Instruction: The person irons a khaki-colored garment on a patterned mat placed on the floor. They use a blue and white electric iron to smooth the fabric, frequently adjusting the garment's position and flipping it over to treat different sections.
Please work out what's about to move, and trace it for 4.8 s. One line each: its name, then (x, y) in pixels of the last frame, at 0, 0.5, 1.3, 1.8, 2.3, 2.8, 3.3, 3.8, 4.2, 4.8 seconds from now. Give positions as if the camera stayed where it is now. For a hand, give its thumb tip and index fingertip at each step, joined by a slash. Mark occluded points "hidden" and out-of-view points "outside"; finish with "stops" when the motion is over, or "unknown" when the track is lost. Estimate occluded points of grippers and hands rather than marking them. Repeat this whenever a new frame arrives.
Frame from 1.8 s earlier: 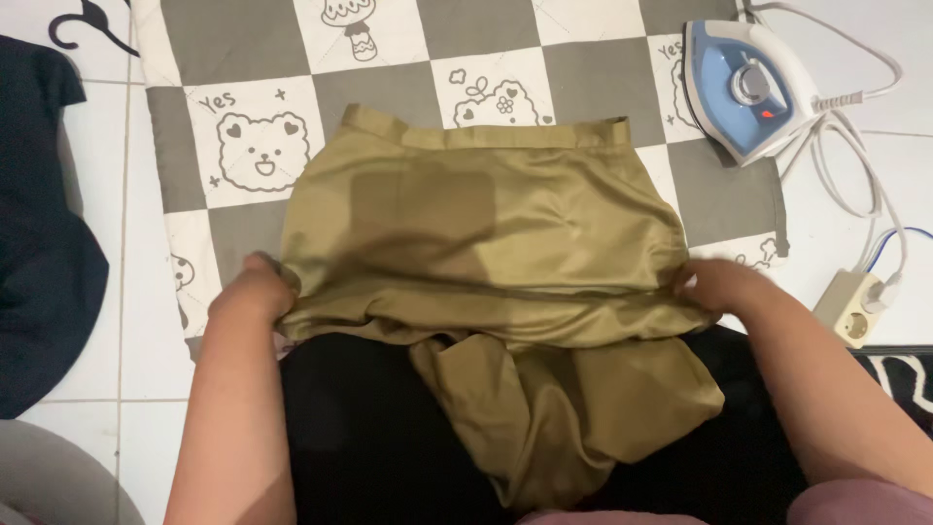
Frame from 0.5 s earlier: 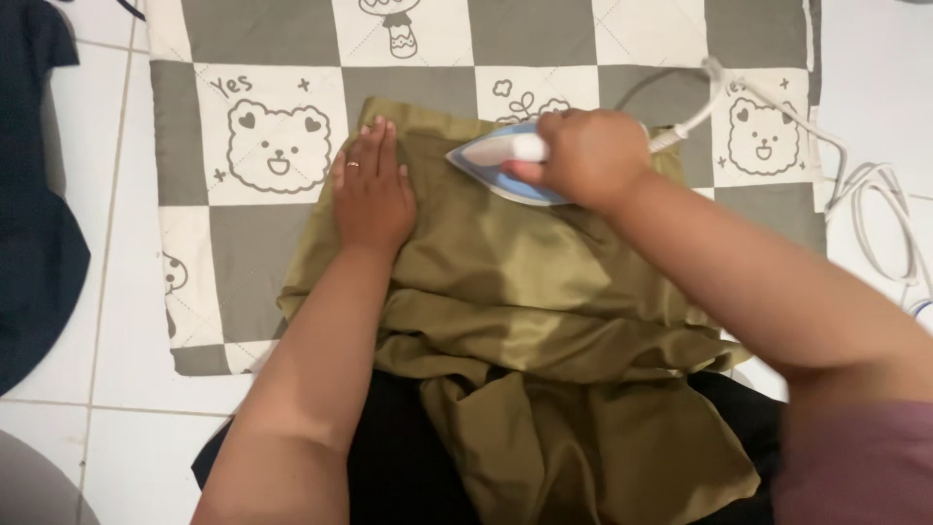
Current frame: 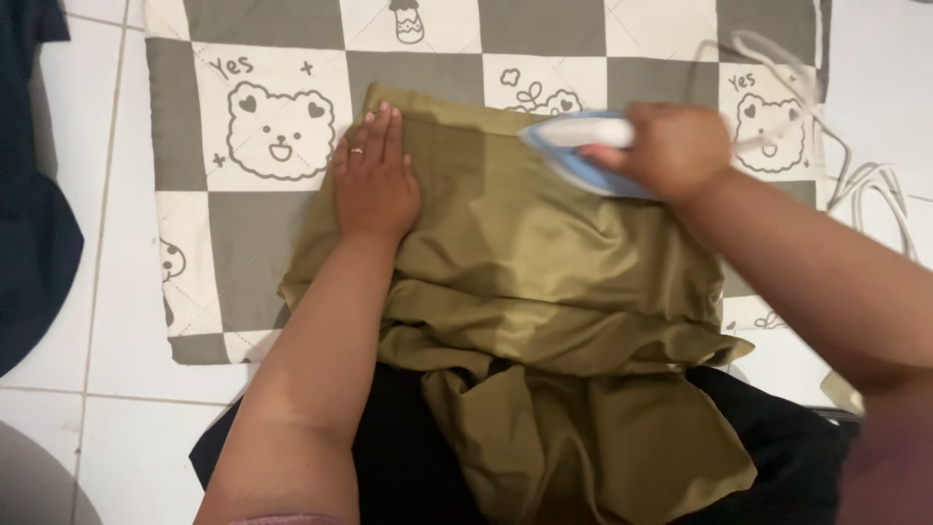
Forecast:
blue and white electric iron: (612, 152) (571, 144) (443, 124) (449, 129) (491, 143) (542, 153) (683, 155) (431, 115) (410, 116) (608, 138)
left hand: (403, 162)/(394, 114) (387, 163)/(396, 124) (334, 157)/(306, 141) (324, 152)/(307, 135) (356, 151)/(355, 141) (367, 156)/(366, 122) (355, 153)/(342, 122) (342, 165)/(313, 126) (333, 161)/(316, 137) (369, 156)/(374, 116)
right hand: (585, 155)/(631, 131) (548, 158)/(590, 121) (404, 120)/(459, 88) (418, 132)/(467, 101) (461, 153)/(510, 119) (513, 163)/(565, 135) (655, 127)/(715, 124) (399, 120)/(445, 79) (369, 115)/(419, 78) (565, 113)/(630, 110)

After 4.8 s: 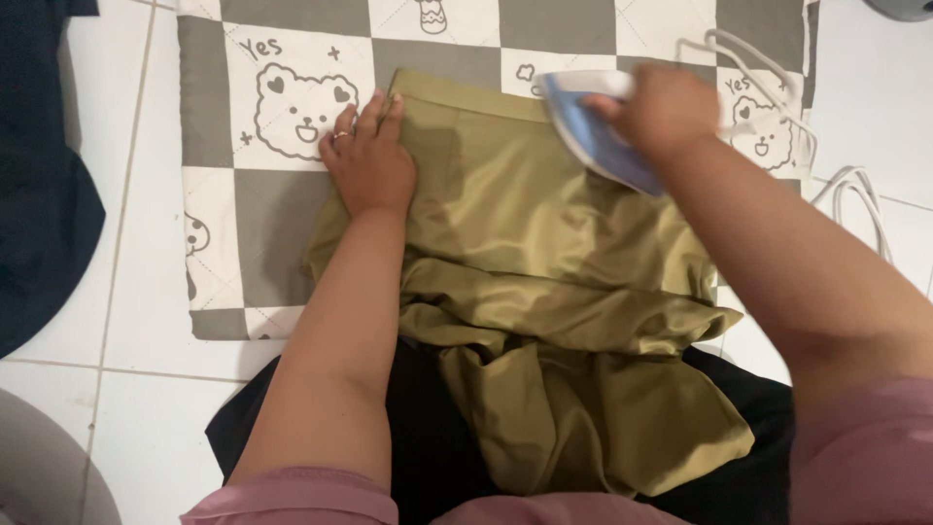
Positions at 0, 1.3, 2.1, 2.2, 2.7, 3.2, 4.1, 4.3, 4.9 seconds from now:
khaki satin skirt: (532, 270) (534, 270) (537, 271) (532, 271) (551, 195) (539, 216) stops
blue and white electric iron: (620, 128) (607, 165) (813, 164) (813, 164) (813, 164) (813, 164) (813, 164) (813, 164) (799, 159)
left hand: (391, 140)/(397, 102) (386, 140)/(394, 100) (368, 124)/(355, 110) (361, 105)/(346, 106) (365, 90)/(316, 40) (327, 206)/(319, 208) (350, 270)/(321, 277) (377, 295)/(332, 293) (376, 176)/(368, 128)
right hand: (582, 103)/(640, 102) (588, 175)/(631, 152) (713, 150)/(774, 115) (672, 168)/(701, 142) (682, 125)/(726, 92) (722, 235)/(707, 240) (734, 218)/(755, 218) (689, 287)/(723, 270) (811, 143)/(864, 124)

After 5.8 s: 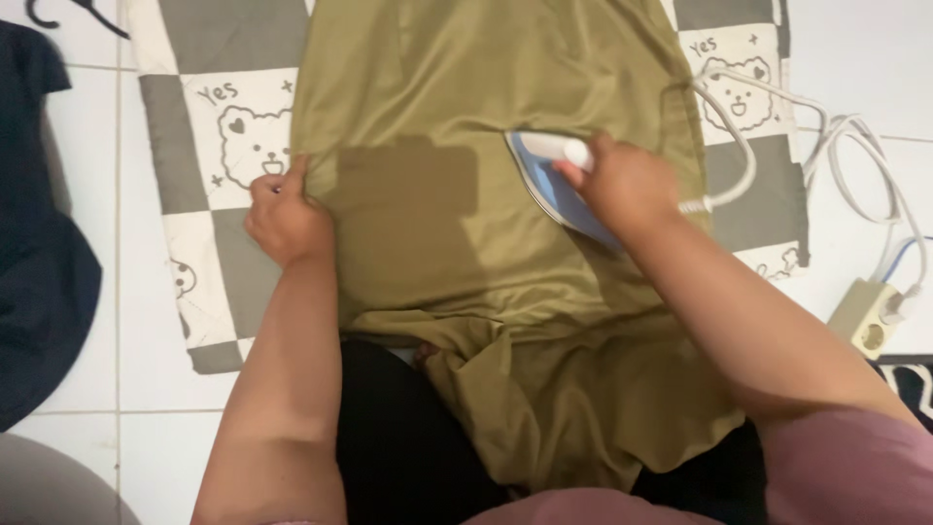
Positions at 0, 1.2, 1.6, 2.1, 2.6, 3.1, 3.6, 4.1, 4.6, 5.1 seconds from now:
blue and white electric iron: (583, 184) (650, 182) (671, 178) (692, 172) (729, 169) (701, 151) (645, 151) (693, 149) (741, 137) (558, 190)
left hand: (298, 189)/(306, 157) (495, 224)/(452, 139) (496, 223)/(452, 138) (496, 224)/(452, 139) (496, 225)/(452, 139) (497, 221)/(450, 139) (494, 219)/(442, 134) (498, 223)/(448, 139) (490, 218)/(447, 145) (552, 380)/(575, 336)
right hand: (560, 168)/(601, 154) (633, 158)/(677, 153) (656, 152)/(703, 150) (675, 142)/(724, 139) (716, 138)/(763, 142) (686, 126)/(744, 124) (625, 128)/(676, 125) (680, 124)/(730, 124) (727, 107)/(781, 112) (528, 195)/(558, 160)

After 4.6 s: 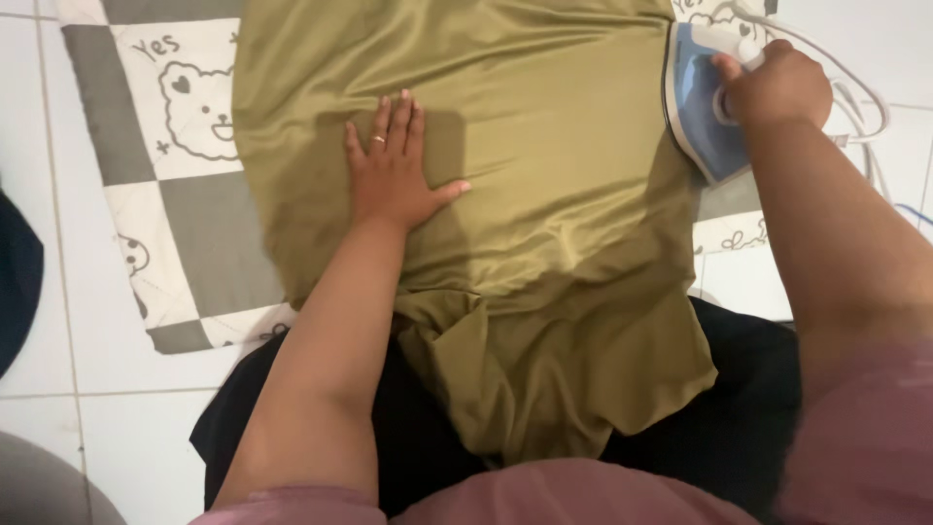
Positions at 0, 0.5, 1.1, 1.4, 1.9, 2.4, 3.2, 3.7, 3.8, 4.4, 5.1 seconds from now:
blue and white electric iron: (726, 99) (537, 157) (518, 147) (520, 154) (513, 90) (493, 171) (470, 124) (475, 118) (472, 125) (416, 172) (374, 174)
left hand: (467, 188)/(420, 109) (532, 351)/(556, 306) (546, 312)/(558, 287) (550, 308)/(553, 303) (546, 315)/(552, 312) (462, 334)/(482, 270) (453, 344)/(471, 273) (462, 338)/(469, 270) (459, 332)/(442, 266) (402, 323)/(383, 277) (389, 312)/(376, 288)
right hand: (713, 66)/(768, 71) (506, 163)/(537, 124) (498, 163)/(529, 120) (501, 171)/(534, 130) (487, 85)/(528, 46) (476, 174)/(511, 131) (448, 129)/(480, 82) (451, 120)/(488, 75) (452, 125)/(486, 78) (384, 154)/(405, 109) (339, 165)/(338, 113)

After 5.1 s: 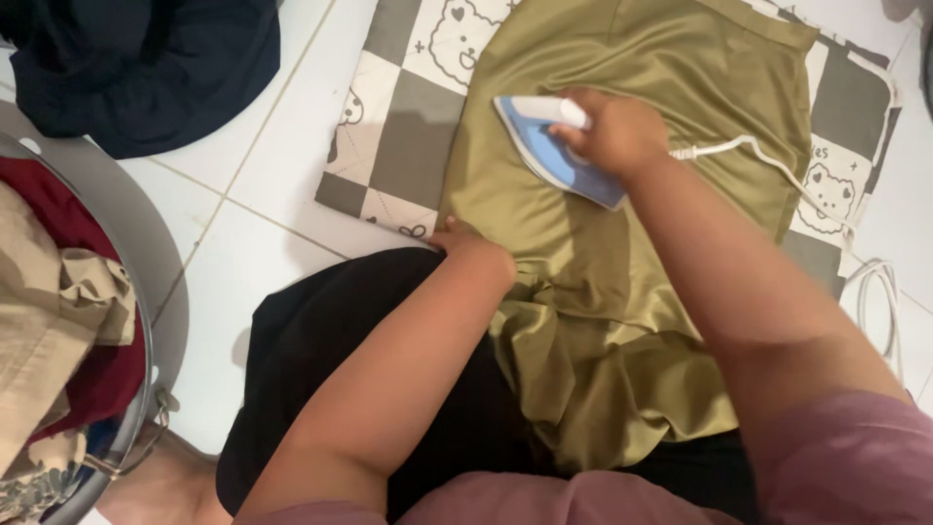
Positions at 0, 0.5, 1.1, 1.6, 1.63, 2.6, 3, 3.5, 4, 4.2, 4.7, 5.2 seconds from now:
khaki satin skirt: (620, 197) (613, 197) (614, 201) (618, 192) (619, 193) (615, 191) (622, 198) (619, 200) (620, 196) (610, 203) (607, 202) (601, 213)
blue and white electric iron: (569, 146) (515, 116) (516, 125) (492, 192) (492, 199) (529, 79) (509, 143) (505, 129) (507, 187) (655, 179) (831, 283) (857, 265)
left hand: (497, 265)/(485, 244) (491, 277)/(469, 259) (471, 280)/(469, 259) (479, 272)/(476, 249) (481, 271)/(478, 247) (486, 289)/(483, 269) (483, 292)/(480, 272) (485, 292)/(475, 276) (483, 265)/(467, 253) (468, 182)/(437, 170) (429, 164)/(413, 153) (428, 166)/(412, 171)
right hand: (553, 125)/(570, 89) (500, 91)/(521, 62) (498, 104)/(520, 77) (476, 179)/(485, 138) (472, 187)/(481, 147) (509, 62)/(540, 31) (491, 136)/(511, 107) (486, 119)/(507, 80) (497, 176)/(512, 139) (659, 161)/(686, 143) (848, 253)/(879, 262) (698, 281)/(725, 261)

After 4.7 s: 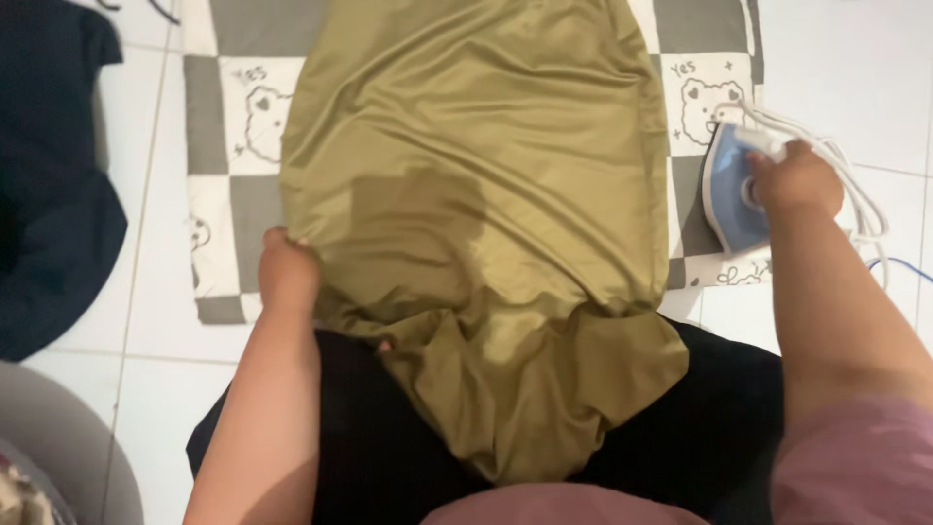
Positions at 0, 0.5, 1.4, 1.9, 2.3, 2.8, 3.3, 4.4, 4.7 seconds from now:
khaki satin skirt: (488, 204) (484, 219) (502, 218) (520, 222) (582, 271) (599, 260) (425, 303) (382, 128) (394, 157)
blue and white electric iron: (758, 187) (778, 158) stops
left hand: (300, 241)/(286, 236) (296, 245)/(292, 252) (342, 281)/(318, 280) (403, 225)/(409, 223) (483, 195)/(495, 173) outside outside (172, 274)/(171, 270) (201, 294)/(185, 302)
right hand: (754, 153)/(793, 148) (611, 242)/(630, 212) (670, 249)/(676, 233) (544, 282)/(550, 253) (522, 316)/(545, 281) (901, 276)/(904, 265) outside/(931, 226) (710, 194)/(691, 193) (723, 209)/(735, 199)

